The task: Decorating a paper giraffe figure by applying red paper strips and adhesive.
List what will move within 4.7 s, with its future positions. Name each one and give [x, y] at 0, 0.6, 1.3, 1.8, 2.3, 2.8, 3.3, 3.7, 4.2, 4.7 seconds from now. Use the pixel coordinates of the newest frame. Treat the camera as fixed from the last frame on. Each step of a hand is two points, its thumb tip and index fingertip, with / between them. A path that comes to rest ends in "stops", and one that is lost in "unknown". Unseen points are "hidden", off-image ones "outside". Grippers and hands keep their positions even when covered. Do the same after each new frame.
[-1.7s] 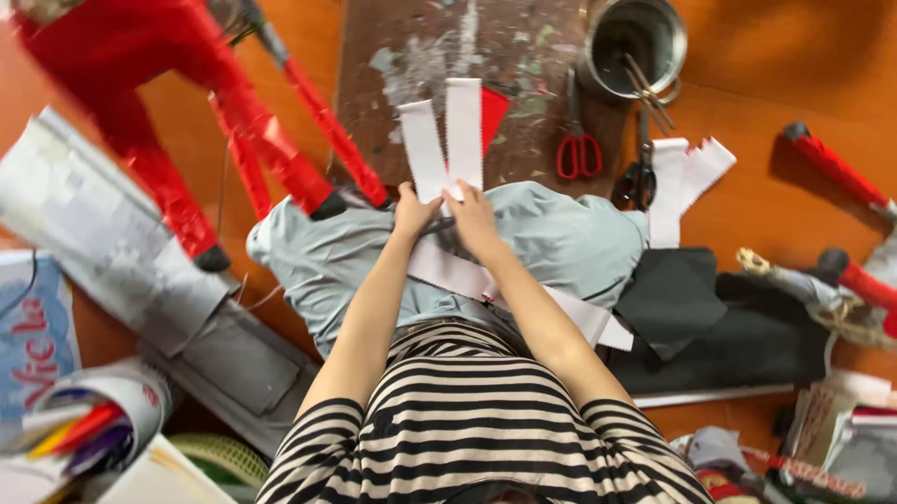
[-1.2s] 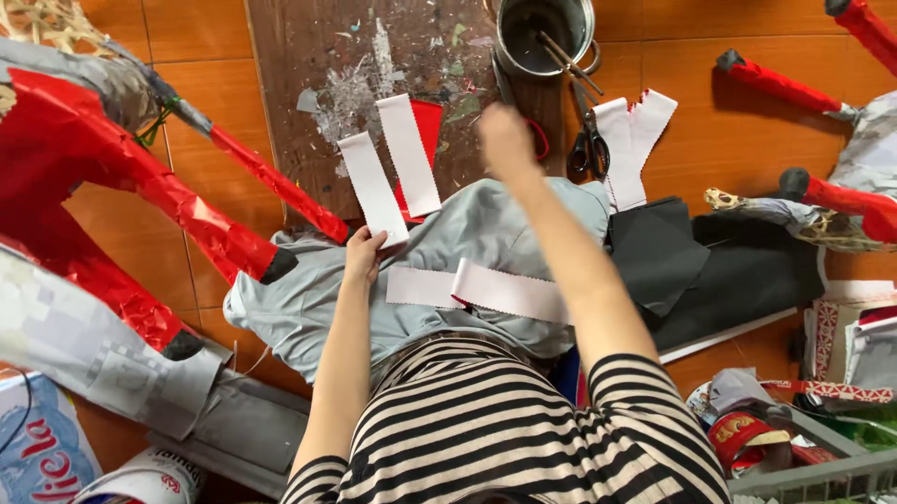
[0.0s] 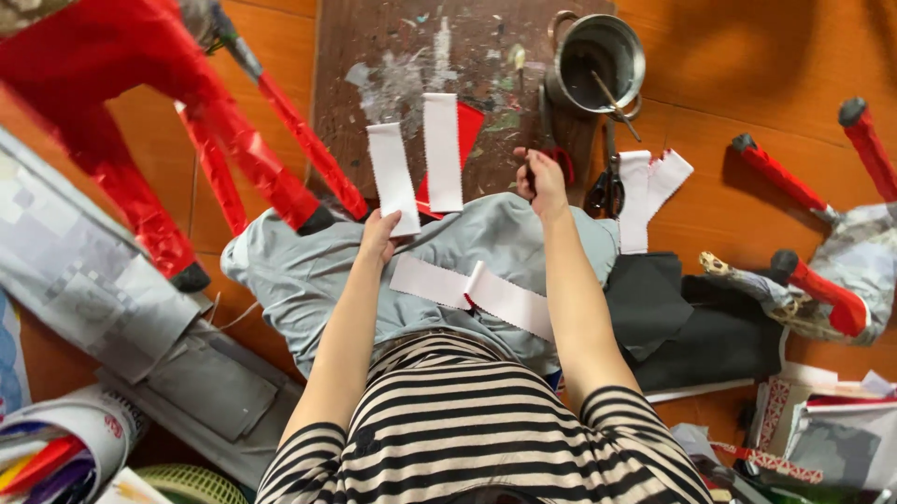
red paper strip with white back: [392, 178] [397, 181] [402, 178] [413, 185] [410, 190] [414, 173] [401, 180] [424, 196] [408, 162] outside
thin glue brush: [541, 129] [389, 150] [448, 251] [410, 159] [498, 124] [605, 82] stops
left hand: [398, 209]/[397, 202] [402, 223]/[408, 216] [396, 216]/[412, 212] [403, 216]/[419, 217] [399, 220]/[415, 221] [383, 173]/[403, 163] [391, 197]/[406, 184] [407, 204]/[429, 204] [355, 198]/[338, 193] outside
right hand: [532, 151]/[518, 153] [421, 180]/[411, 168] [482, 279]/[475, 266] [434, 194]/[431, 181] [433, 171]/[429, 163] [478, 176]/[465, 144] [428, 211]/[429, 206] [446, 212]/[440, 209] [429, 183]/[418, 134] outside

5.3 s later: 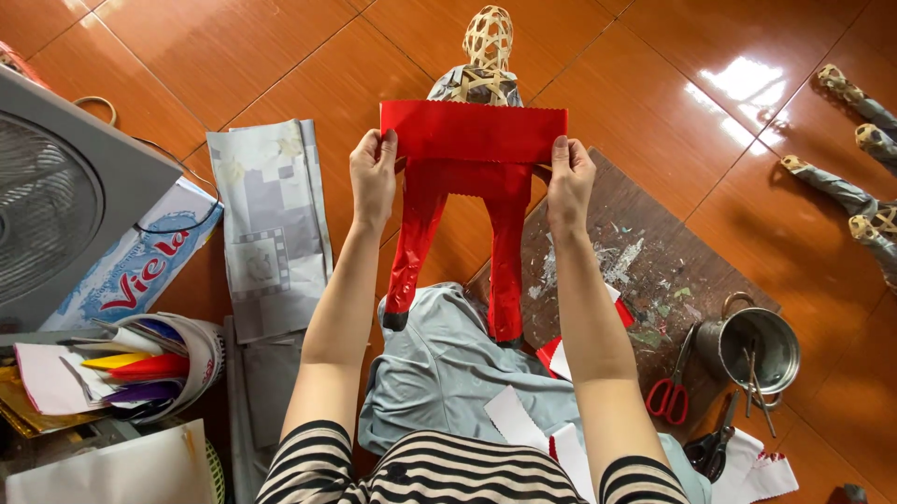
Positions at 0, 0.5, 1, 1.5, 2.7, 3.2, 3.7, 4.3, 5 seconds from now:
red paper strip with white back: [474, 133] [466, 136] [464, 138] [462, 140] [455, 94] [455, 94] [455, 94] [455, 94] hidden
red paper strip with white back: [563, 357] [563, 357] [563, 357] [563, 357] [563, 357] [560, 313] [551, 304] [544, 296] [520, 296]
red paper strip with white back: hidden hidden hidden hidden hidden hidden hidden [598, 322] [596, 293]
thin glue brush: [750, 378] [750, 378] [750, 378] [750, 378] [778, 373] [719, 359] [717, 360] [728, 352] [552, 277]
left hand: [391, 129]/[401, 147] [395, 134]/[400, 148] [400, 141]/[384, 108] [395, 142]/[412, 117] [549, 341]/[540, 330] [540, 336]/[532, 329] [535, 325]/[527, 324] [526, 322]/[522, 317] [514, 327]/[514, 327]
right hand: [564, 134]/[546, 146] [543, 140]/[527, 155] [529, 145]/[535, 133] [533, 149]/[524, 124] [729, 398]/[753, 383] [676, 388]/[688, 378] [682, 393]/[672, 383] [703, 389]/[693, 378] [563, 311]/[556, 293]

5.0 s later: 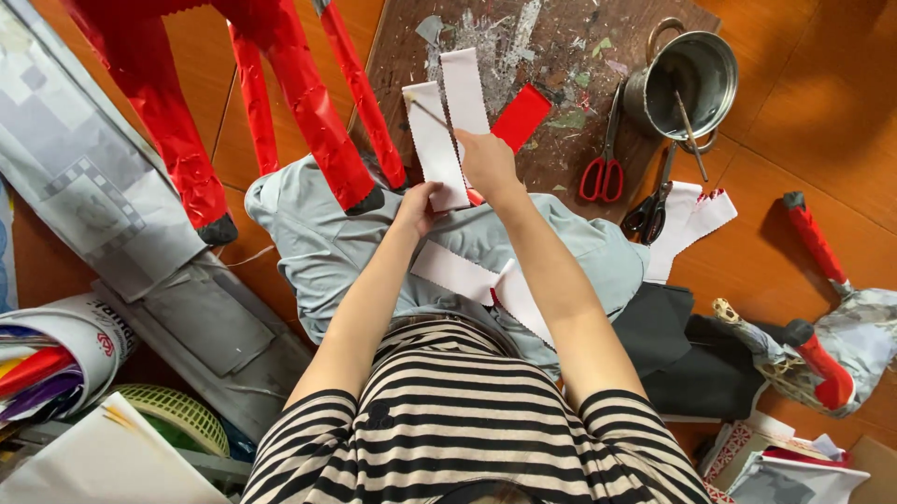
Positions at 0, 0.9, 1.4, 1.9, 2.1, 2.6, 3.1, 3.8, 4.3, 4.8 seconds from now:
red paper strip with white back: [435, 146] [438, 143] [452, 176] [454, 181] [459, 180] [516, 153] [520, 180] outside outside outside
thin glue brush: [435, 118] [496, 225] [451, 147] [476, 155] [459, 150] [699, 113] stops
left hand: [439, 184]/[440, 184] [437, 178]/[453, 172] [445, 208]/[462, 207] [446, 213]/[465, 212] [448, 211]/[465, 211] [488, 143]/[516, 139] [486, 156]/[471, 116] outside outside outside
right hand: [472, 148]/[456, 130] [531, 257]/[519, 245] [479, 179]/[472, 172] [495, 188]/[489, 180] [485, 180]/[480, 164] [629, 155]/[637, 121] [552, 186]/[557, 181] outside outside outside

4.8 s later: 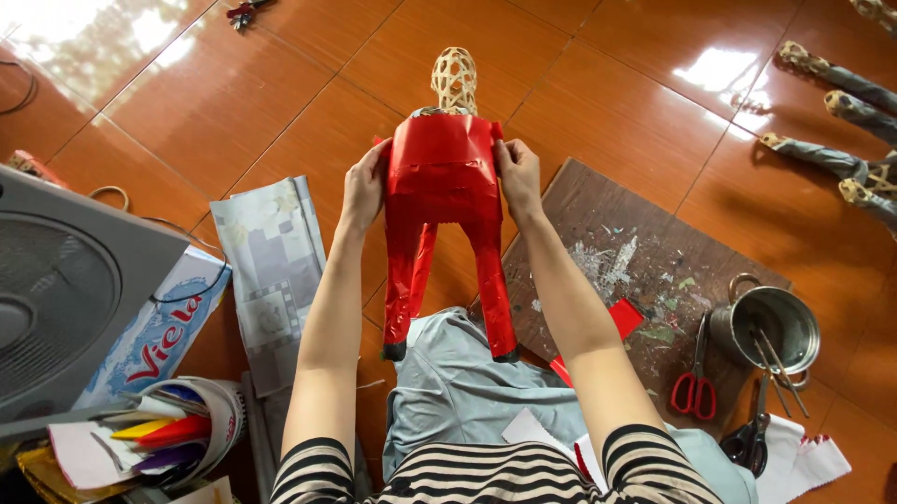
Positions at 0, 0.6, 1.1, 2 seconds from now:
red paper-covered bamboo giraffe figure: [443, 182] [443, 182] [432, 165] [445, 179]
left hand: [382, 164]/[392, 138] [384, 159]/[397, 148] [382, 153]/[396, 143] [410, 298]/[404, 264]
right hand: [498, 140]/[493, 153] [487, 142]/[474, 122] [485, 145]/[469, 126] [476, 314]/[478, 269]

